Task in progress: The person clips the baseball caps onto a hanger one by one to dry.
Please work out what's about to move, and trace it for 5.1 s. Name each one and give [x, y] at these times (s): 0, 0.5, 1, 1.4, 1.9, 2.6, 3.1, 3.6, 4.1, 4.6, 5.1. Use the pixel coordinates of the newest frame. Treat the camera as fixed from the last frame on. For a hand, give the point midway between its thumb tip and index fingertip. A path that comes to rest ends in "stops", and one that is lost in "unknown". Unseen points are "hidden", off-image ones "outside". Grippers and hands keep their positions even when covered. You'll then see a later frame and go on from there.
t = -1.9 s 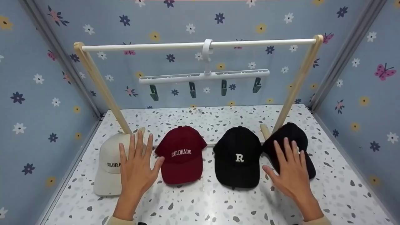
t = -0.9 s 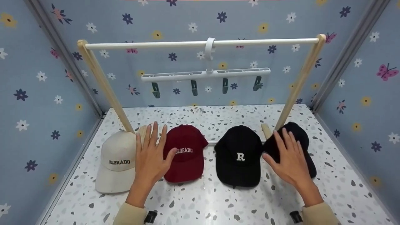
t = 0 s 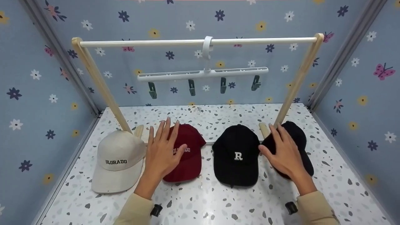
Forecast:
left hand: [177, 130] [188, 129] [198, 130] [202, 129] [205, 129] unknown
right hand: [260, 132] [253, 128] [251, 125] [248, 123] [244, 122] [242, 122] [242, 125] [243, 126] [242, 127] stops

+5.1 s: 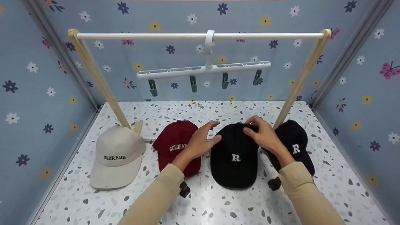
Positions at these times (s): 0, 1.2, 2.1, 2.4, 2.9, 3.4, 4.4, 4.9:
black baseball cap with white R: [234, 156] [234, 156] [233, 153] [232, 152] [233, 149] [238, 144] [246, 133] [251, 128]
left hand: [216, 126] [219, 127] [224, 125] [224, 123] [226, 121] [229, 117] [238, 106] [241, 101]
right hand: [240, 124] [238, 125] [244, 125] [244, 124] [247, 123] [249, 119] [259, 107] [262, 102]

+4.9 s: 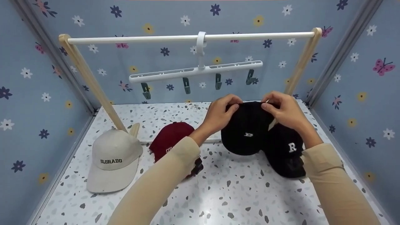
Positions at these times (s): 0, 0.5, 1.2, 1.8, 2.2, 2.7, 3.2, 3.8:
black baseball cap with white R: [246, 128] [245, 122] [249, 120] stops
left hand: [236, 101] [237, 94] [239, 87] [245, 75] [250, 70] [252, 71] [250, 74] [249, 76]
right hand: [257, 101] [258, 94] [260, 92] [260, 93] [260, 93] stops

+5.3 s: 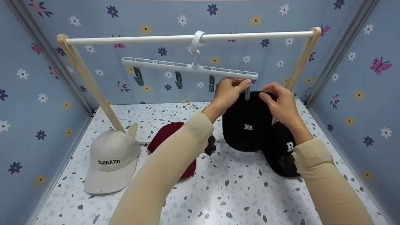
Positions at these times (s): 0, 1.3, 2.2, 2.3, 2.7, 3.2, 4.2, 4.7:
black baseball cap with white R: [247, 121] [244, 120] [237, 122] [236, 122] [232, 123] [227, 124] [222, 124] [222, 124]
white hanger with green clips: [193, 69] [194, 69] [192, 69] [192, 69] [190, 68] [188, 66] stops
left hand: [245, 79] [245, 83] [241, 87] [241, 87] [237, 90] [232, 92] [217, 99] [196, 107]
right hand: [256, 89] [255, 92] [251, 96] [250, 96] [249, 98] [247, 100] [247, 105] [243, 111]

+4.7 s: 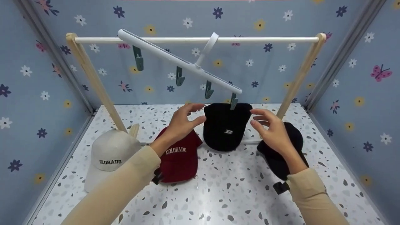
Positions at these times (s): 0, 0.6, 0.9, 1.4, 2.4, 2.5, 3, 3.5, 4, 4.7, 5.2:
left hand: [200, 108] [182, 118] [173, 120] [164, 122] [157, 120] [157, 120] [161, 122] [164, 123] [165, 123] [171, 123] [175, 124]
right hand: [246, 114] [236, 121] [229, 125] [219, 132] [210, 132] [210, 133] [209, 134] [209, 134] [208, 134] [208, 133] [205, 132]

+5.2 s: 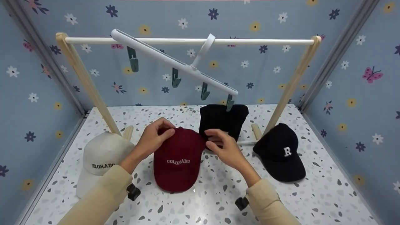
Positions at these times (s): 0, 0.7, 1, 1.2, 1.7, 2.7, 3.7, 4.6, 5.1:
maroon Colorado baseball cap: [178, 159] [182, 160] [184, 159] [187, 159] [195, 156] [197, 146] [194, 134] [185, 135] [185, 134]
left hand: [170, 126] [180, 130] [182, 130] [183, 130] [186, 130] [185, 120] [185, 103] [184, 106] [183, 106]
right hand: [201, 135] [198, 132] [199, 133] [200, 134] [203, 132] [202, 121] [203, 105] [201, 87] [200, 85]

